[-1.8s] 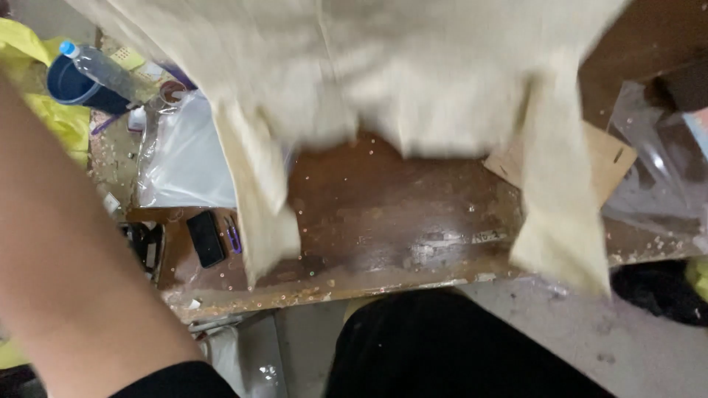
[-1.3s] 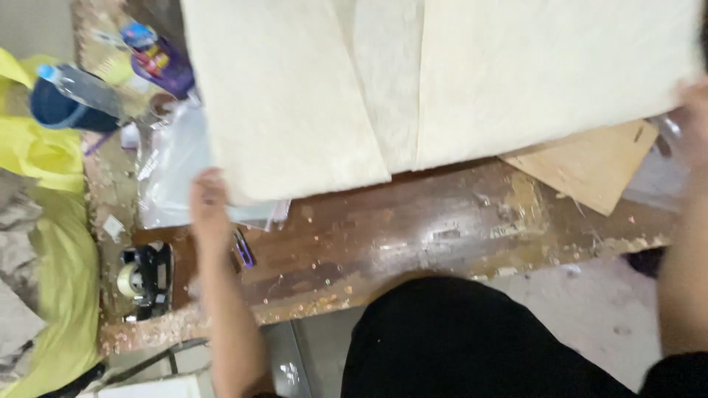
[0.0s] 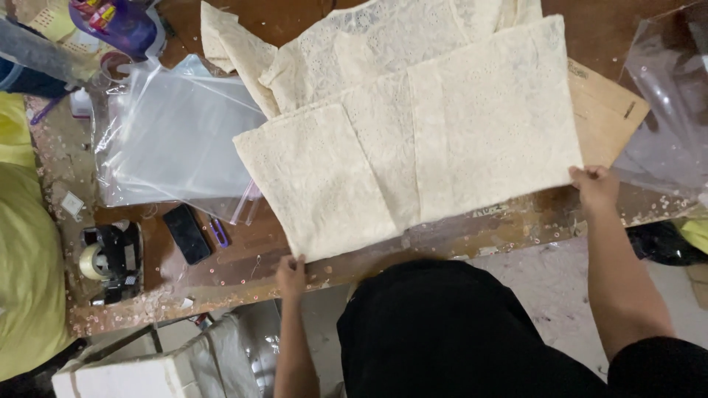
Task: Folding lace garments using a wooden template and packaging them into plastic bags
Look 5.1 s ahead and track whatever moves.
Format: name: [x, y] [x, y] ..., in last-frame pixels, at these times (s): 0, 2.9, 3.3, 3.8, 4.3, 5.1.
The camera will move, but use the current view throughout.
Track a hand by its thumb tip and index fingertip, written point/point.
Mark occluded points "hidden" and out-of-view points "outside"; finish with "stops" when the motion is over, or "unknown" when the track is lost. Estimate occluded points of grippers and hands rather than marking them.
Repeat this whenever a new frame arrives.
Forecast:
cream lace garment: [404, 127] [369, 141] [393, 153] [393, 153] [386, 146] [406, 138]
square wooden template board: [600, 114] [467, 143] [377, 93] [367, 54] [377, 42] [377, 42]
left hand: [298, 255]/[297, 260] [368, 203]/[372, 193] [336, 141]/[326, 125] [326, 110]/[317, 102] [277, 242]/[263, 241] [393, 213]/[398, 200]
right hand: [571, 169]/[578, 173] [535, 134]/[530, 141] [417, 90]/[425, 79] [371, 126]/[364, 112] [342, 160]/[337, 140] [409, 154]/[419, 149]

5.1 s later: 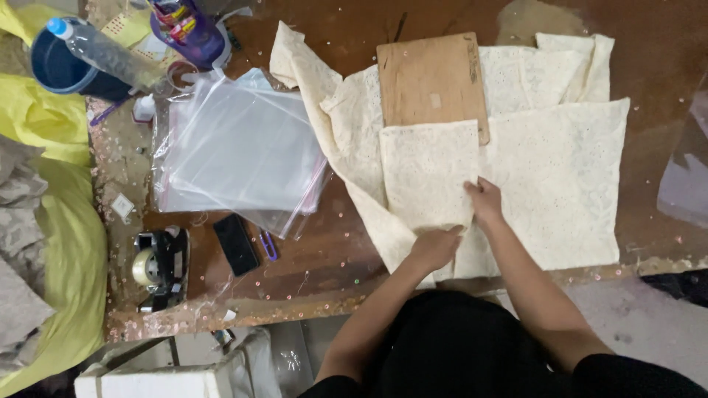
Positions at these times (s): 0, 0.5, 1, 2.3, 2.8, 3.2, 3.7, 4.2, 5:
cream lace garment: [465, 166] [451, 143] [479, 153] [500, 166] [497, 152] [497, 157] [519, 162] [518, 169] [517, 178]
left hand: [459, 242]/[462, 229] [376, 226]/[352, 207] [439, 245]/[426, 209] [442, 286]/[438, 269] [478, 249]/[466, 215] [473, 247]/[469, 218] [488, 251]/[481, 222] [492, 255]/[480, 226] [501, 269]/[481, 238]
right hand: [466, 182]/[474, 177] [302, 157]/[302, 148] [416, 126]/[431, 108] [483, 265]/[474, 256] [430, 140]/[416, 124] [535, 105]/[538, 98] [677, 119]/[645, 117] [662, 157]/[654, 156] [619, 175]/[615, 166]

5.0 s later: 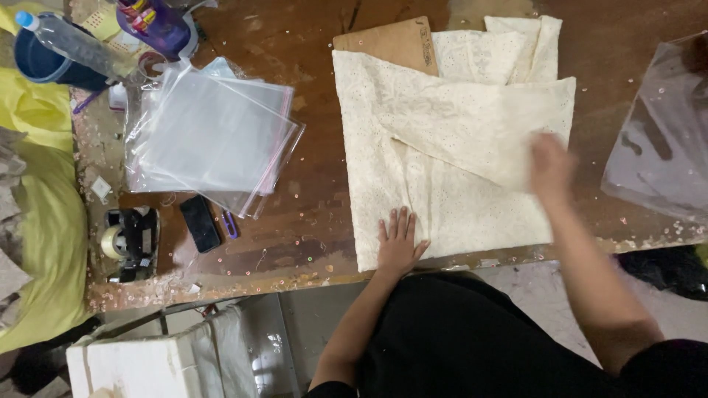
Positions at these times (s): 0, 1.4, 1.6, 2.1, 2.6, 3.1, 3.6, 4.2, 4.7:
cream lace garment: [448, 155] [449, 145] [452, 138] [423, 138] [422, 140] [419, 136] [422, 130] [430, 127] [392, 143]
left hand: [429, 242]/[413, 213] [467, 198]/[473, 189] [537, 198]/[565, 187] [386, 229]/[390, 222] [392, 201]/[367, 190] [365, 175]/[351, 168] [424, 166]/[420, 138] [461, 177]/[445, 168] [402, 241]/[396, 241]
right hand: [532, 149]/[530, 140] [563, 117]/[583, 115] [544, 114]/[554, 110] [361, 159]/[361, 136] [414, 153]/[418, 143] [428, 138]/[424, 126] [411, 164]/[416, 147] [505, 76]/[514, 87] [358, 149]/[366, 129]

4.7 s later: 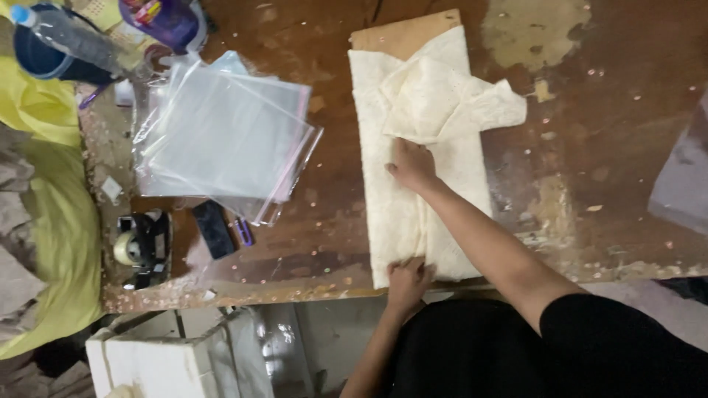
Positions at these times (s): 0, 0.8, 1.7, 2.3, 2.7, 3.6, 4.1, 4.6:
cream lace garment: [426, 160] [427, 183] [424, 180] [412, 166] [406, 171] [401, 160] [419, 150] [429, 148]
left hand: [433, 267]/[426, 265] [434, 286]/[434, 277] [415, 247]/[416, 241] [361, 135]/[358, 118] [294, 187]/[300, 180] [269, 187]/[266, 174] [504, 133]/[509, 93] [461, 123]/[450, 89]
right hand: [388, 166]/[397, 143] [484, 286]/[488, 259] [426, 281]/[424, 255] [423, 269]/[420, 245] [419, 269]/[417, 246] [425, 206]/[434, 180] [410, 201]/[419, 177] [413, 206]/[419, 188]

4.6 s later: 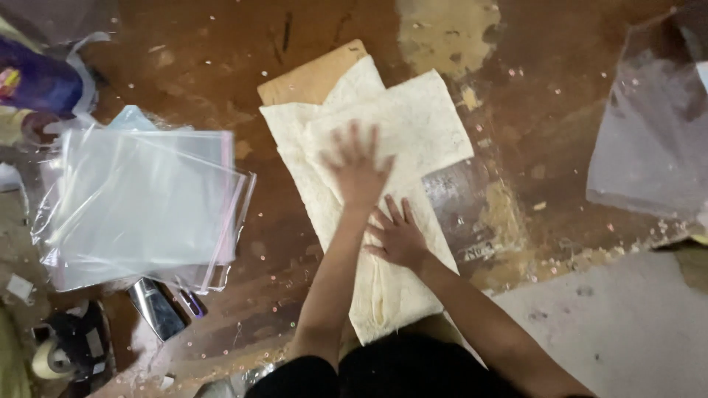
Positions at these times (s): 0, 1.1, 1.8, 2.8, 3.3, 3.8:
cream lace garment: [371, 188] [355, 195] [332, 132] [336, 222] [351, 222] [347, 225]
square wooden template board: [312, 77] [312, 77] [312, 77] [379, 276] [389, 271] [384, 279]
left hand: [397, 160]/[379, 126] [318, 295]/[337, 283] [264, 121]/[247, 126] [306, 279]/[294, 268] [318, 277]/[307, 266] [318, 274]/[297, 268]
right hand: [367, 248]/[370, 227] [423, 272]/[395, 263] [362, 100]/[385, 95] [368, 229]/[356, 208] [416, 230]/[423, 212] [402, 232]/[406, 201]

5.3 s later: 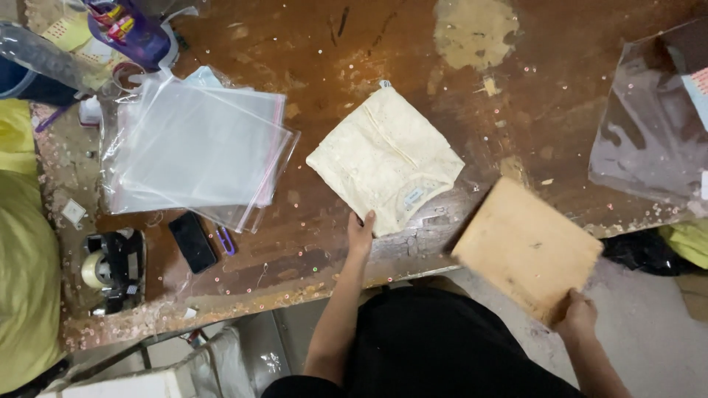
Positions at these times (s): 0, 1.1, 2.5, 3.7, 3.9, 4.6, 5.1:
cream lace garment: [385, 160] [383, 206] [387, 192] [381, 192] [411, 199] [444, 229] [439, 226]
square wooden template board: [527, 251] [505, 138] stops
clear plastic bag: hidden hidden hidden [211, 140] [292, 178] [345, 160] [361, 164]
left hand: [371, 210]/[364, 208] [361, 246]/[341, 236] [399, 228]/[391, 212] [260, 171]/[262, 170] [347, 207]/[345, 202] [387, 188]/[402, 182] [401, 216]/[416, 207]
right hand: [568, 284]/[571, 287] [385, 187]/[383, 163] [364, 205]/[386, 183] [369, 194]/[390, 178] [401, 198]/[421, 184] [441, 247]/[445, 223] [422, 238]/[427, 214]

